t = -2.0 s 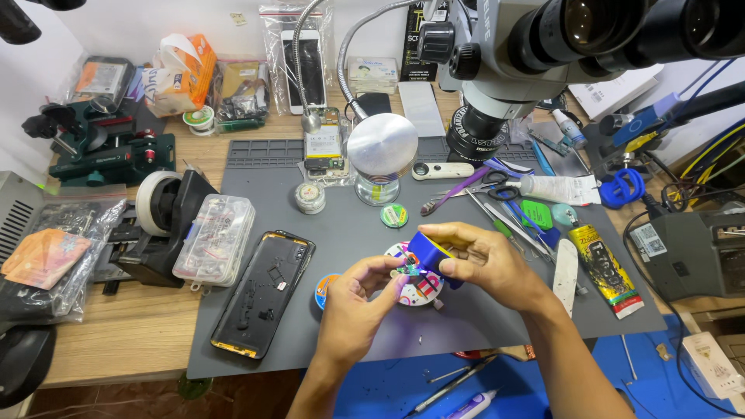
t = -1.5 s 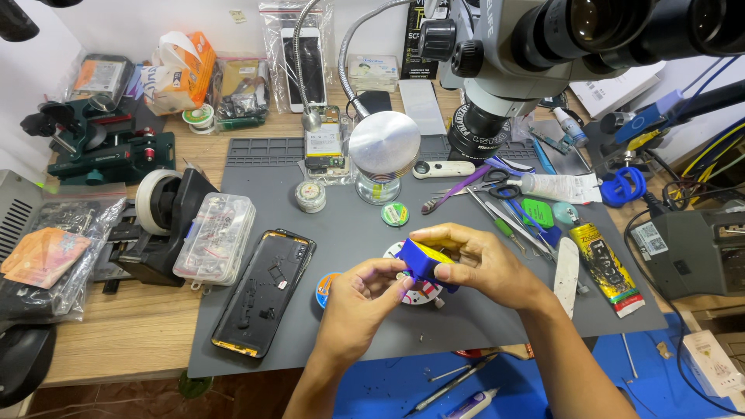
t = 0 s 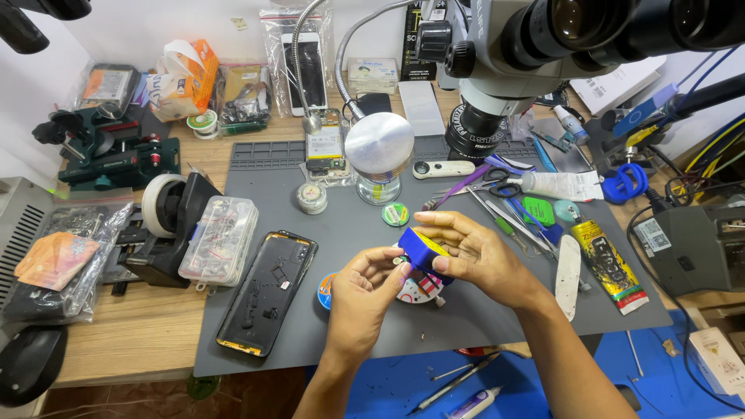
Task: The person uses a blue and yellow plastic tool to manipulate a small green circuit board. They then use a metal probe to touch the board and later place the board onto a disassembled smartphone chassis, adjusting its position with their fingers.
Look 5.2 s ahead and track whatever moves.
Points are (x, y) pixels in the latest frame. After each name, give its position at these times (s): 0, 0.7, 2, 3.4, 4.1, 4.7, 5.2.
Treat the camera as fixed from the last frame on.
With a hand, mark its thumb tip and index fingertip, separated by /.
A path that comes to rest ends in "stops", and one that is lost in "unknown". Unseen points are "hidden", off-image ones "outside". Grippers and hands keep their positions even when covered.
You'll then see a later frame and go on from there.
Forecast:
blue and yellow square plastic tool: (426, 253) (425, 266) stops
right hand: (433, 264)/(418, 218) (429, 281)/(421, 229) (432, 284)/(423, 229) (429, 283)/(421, 227) (430, 285)/(421, 228) (431, 284)/(421, 229) (432, 279)/(421, 228)

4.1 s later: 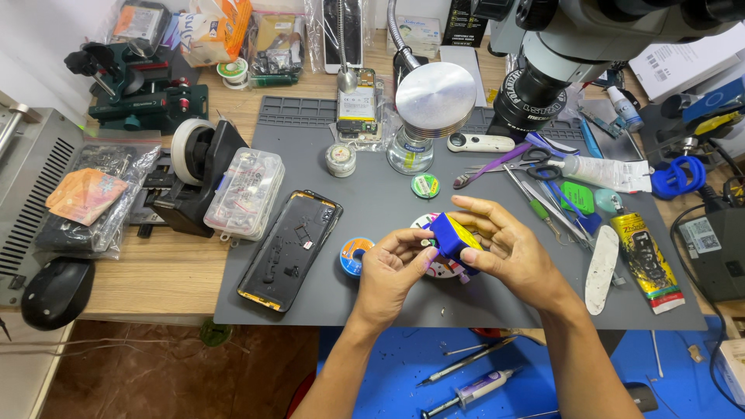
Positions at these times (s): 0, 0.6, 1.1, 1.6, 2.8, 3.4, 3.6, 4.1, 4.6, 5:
left hand: (435, 251)/(431, 233) (436, 249)/(431, 233) (436, 247)/(431, 233) (437, 246)/(431, 234) (421, 249)/(416, 233) (414, 250)/(408, 233) stops
right hand: (459, 258)/(454, 199) (460, 257)/(454, 200) (462, 253)/(454, 200) (461, 254)/(454, 201) (457, 257)/(457, 198) (454, 257)/(444, 204) (456, 259)/(443, 207) (450, 262)/(432, 208) (446, 262)/(430, 210) (440, 264)/(424, 213)

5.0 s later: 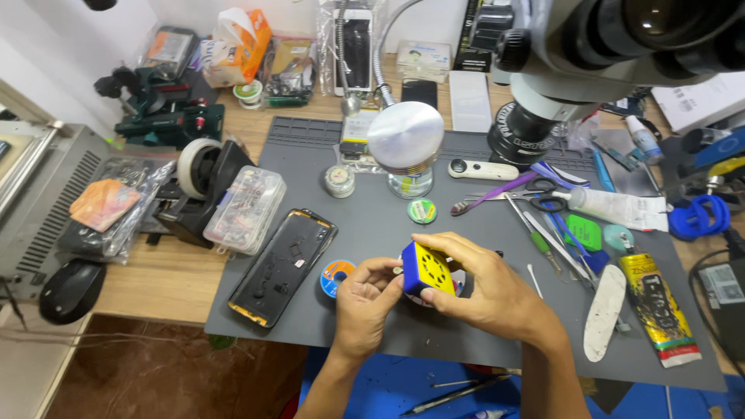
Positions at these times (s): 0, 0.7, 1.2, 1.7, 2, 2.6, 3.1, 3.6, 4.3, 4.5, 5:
small green circuit board: hidden (403, 270) (402, 270) (402, 271) (401, 270) (408, 275) (417, 259) (416, 256) (417, 279) (412, 281) (397, 268)
blue and yellow square plastic tool: (428, 271) (429, 270) (429, 270) (427, 271) (428, 271) (443, 251) (542, 236) stops
left hand: (404, 278)/(400, 263) (408, 280)/(404, 264) (408, 279)/(405, 263) (407, 279)/(403, 264) (407, 279)/(403, 264) (402, 280)/(396, 267) (396, 261)/(393, 263) (394, 256)/(391, 262) (406, 285)/(406, 267) (394, 284)/(393, 269) (391, 280)/(383, 262)
right hand: (423, 295)/(412, 241) (425, 293)/(413, 241) (427, 293)/(414, 241) (424, 294)/(412, 242) (423, 294)/(411, 241) (431, 275)/(435, 220) (519, 239)/(558, 210) (525, 237)/(554, 204) (429, 291)/(431, 278) (445, 298)/(449, 272) (481, 297)/(474, 285)

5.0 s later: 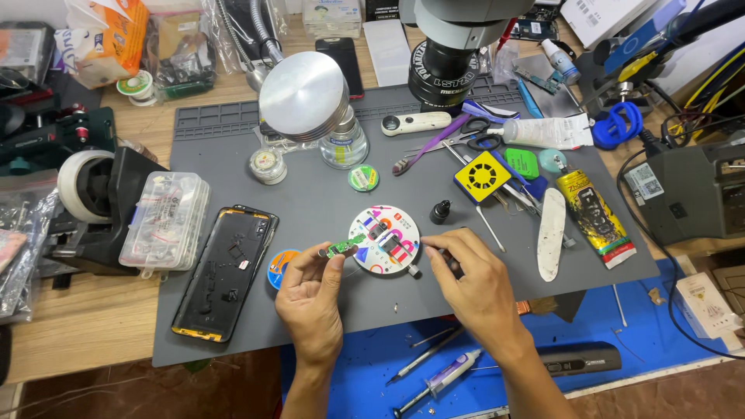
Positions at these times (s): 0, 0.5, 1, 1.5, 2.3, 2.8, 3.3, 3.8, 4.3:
small green circuit board: (342, 247) (343, 248) (341, 247) (344, 246) (344, 249) (343, 248) (361, 236) stops
long metal probe: (425, 355) (425, 355) (425, 355) (425, 355) (425, 355) (414, 372) (549, 237) (533, 225) (526, 225)
left hand: (339, 260)/(327, 244) (340, 262)/(327, 248) (339, 262)/(325, 249) (341, 262)/(328, 249) (340, 264)/(326, 252) (340, 262)/(327, 250) (357, 253)/(343, 236) stops
right hand: (431, 253)/(422, 243) (550, 205)/(542, 198) (535, 203)/(537, 191) (492, 194)/(495, 187) (497, 254)/(492, 252) (431, 363)/(430, 357) (544, 233)/(535, 230) (526, 220)/(534, 220) (523, 220)/(533, 221)

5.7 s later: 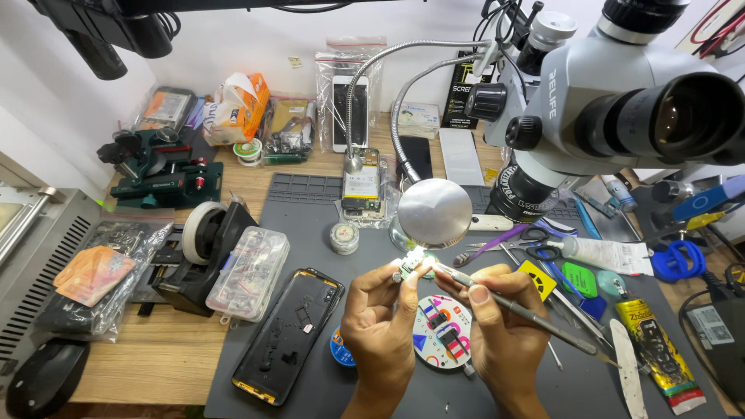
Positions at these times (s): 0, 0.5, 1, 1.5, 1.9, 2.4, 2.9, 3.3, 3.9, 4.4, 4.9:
small green circuit board: (412, 263) (417, 265) (417, 264) (415, 264) (415, 264) (414, 264) (414, 264) (414, 264) (414, 264) (418, 267) (423, 298)
long metal probe: (516, 307) (516, 311) (517, 311) (516, 311) (516, 312) (516, 312) (516, 312) (516, 312) (516, 314) (567, 331) outside
left hand: (414, 281)/(399, 268) (419, 284)/(403, 272) (419, 285)/(403, 273) (418, 284)/(402, 272) (416, 285)/(400, 273) (415, 284)/(400, 273) (418, 285)/(401, 272) (417, 286)/(401, 273) (417, 286)/(400, 273) (416, 287)/(403, 275) (417, 315)/(408, 300)
right hand: (477, 291)/(483, 289) (473, 294)/(484, 294) (471, 292)/(481, 293) (471, 293)/(481, 293) (472, 293)/(480, 295) (473, 296)/(481, 295) (470, 293)/(480, 294) (470, 294)/(479, 295) (473, 296)/(482, 295) (538, 313)/(522, 311) outside

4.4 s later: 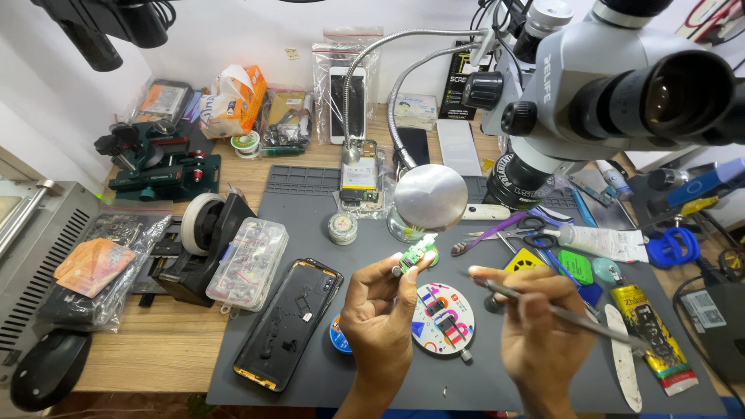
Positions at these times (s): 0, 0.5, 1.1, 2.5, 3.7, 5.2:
small green circuit board: (414, 254) (421, 286) (451, 299) (440, 303) hidden hidden
blue and yellow square plastic tool: (525, 265) (525, 265) (546, 264) (471, 314) (420, 314) (429, 319)
long metal probe: (561, 313) outside stops
small black bottle: (496, 303) (496, 303) (496, 303) hidden hidden (465, 227)
small black bottle cap: hidden (526, 327) (526, 327) hidden hidden (461, 222)
left hand: (412, 274)/(400, 262) (414, 302)/(405, 287) (441, 314)/(436, 295) (447, 321)/(441, 308) (404, 313)/(415, 303) (412, 314)/(419, 307)
right hand: (532, 296)/(517, 296) outside (530, 275)/(540, 237) (481, 330)/(464, 264) (453, 337)/(458, 274) (450, 234)/(460, 225)

